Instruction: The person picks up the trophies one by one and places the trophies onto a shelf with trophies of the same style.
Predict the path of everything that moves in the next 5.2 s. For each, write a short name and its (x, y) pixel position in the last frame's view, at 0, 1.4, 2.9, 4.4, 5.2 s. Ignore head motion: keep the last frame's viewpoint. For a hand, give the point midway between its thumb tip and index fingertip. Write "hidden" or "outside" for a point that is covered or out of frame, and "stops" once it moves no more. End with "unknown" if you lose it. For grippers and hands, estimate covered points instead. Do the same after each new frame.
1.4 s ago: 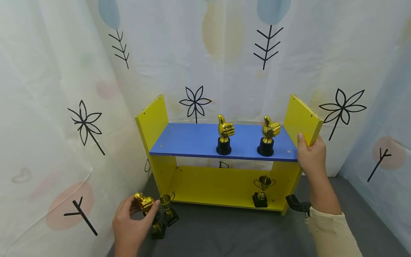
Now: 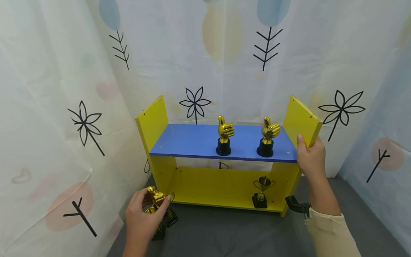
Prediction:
gold thumbs-up trophy: (158, 199) (168, 193) (176, 183) (181, 180) (182, 179)
left hand: (161, 195) (172, 189) (179, 179) (183, 176) (184, 175)

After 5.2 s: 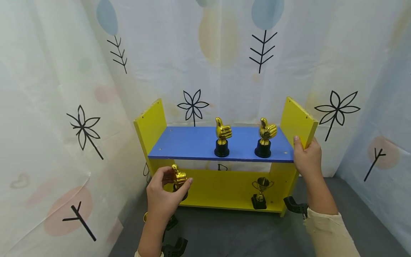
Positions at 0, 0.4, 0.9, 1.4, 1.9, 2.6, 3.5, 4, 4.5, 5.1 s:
gold thumbs-up trophy: (180, 181) (181, 178) (182, 176) (182, 175) (181, 172) (182, 169) (183, 162) (183, 159) (183, 155) (184, 150)
left hand: (183, 176) (184, 174) (185, 173) (185, 171) (185, 168) (185, 165) (185, 158) (185, 154) (184, 149) (186, 144)

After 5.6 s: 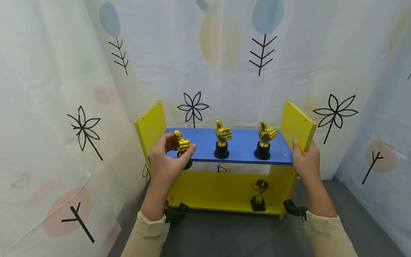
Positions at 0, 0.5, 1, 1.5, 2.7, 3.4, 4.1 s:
gold thumbs-up trophy: (184, 148) (184, 146) (184, 144) (185, 141) (185, 139) stops
left hand: (186, 142) (185, 141) (186, 138) (187, 137) stops

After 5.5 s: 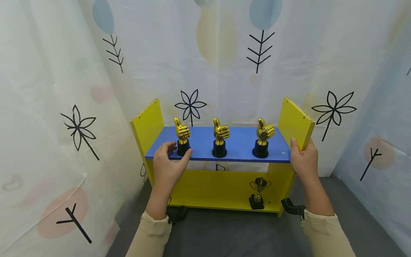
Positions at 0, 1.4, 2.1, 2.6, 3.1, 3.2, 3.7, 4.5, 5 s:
left hand: (183, 147) (183, 155) (183, 156) (183, 155) (183, 155) (183, 155) (183, 156) (178, 160) (173, 167)

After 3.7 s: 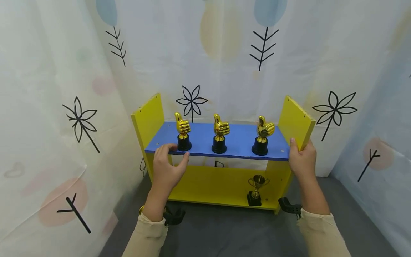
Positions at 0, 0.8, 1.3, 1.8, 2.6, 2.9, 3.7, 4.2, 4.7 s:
left hand: (183, 151) (178, 155) (173, 162) (169, 168) (166, 178) (165, 182) (164, 192) (165, 194) (166, 197)

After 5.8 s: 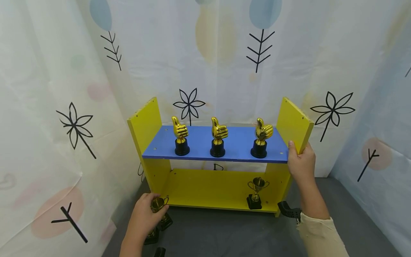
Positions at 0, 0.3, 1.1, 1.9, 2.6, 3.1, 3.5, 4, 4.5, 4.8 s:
gold two-handled cup trophy: (161, 213) (161, 213) (161, 213) (162, 213) (163, 213) (165, 212) (168, 212) (171, 211) (174, 209) (176, 207)
left hand: (163, 204) (163, 204) (163, 204) (161, 203) (164, 203) (165, 202) (168, 202) (171, 200) (174, 199) (177, 197)

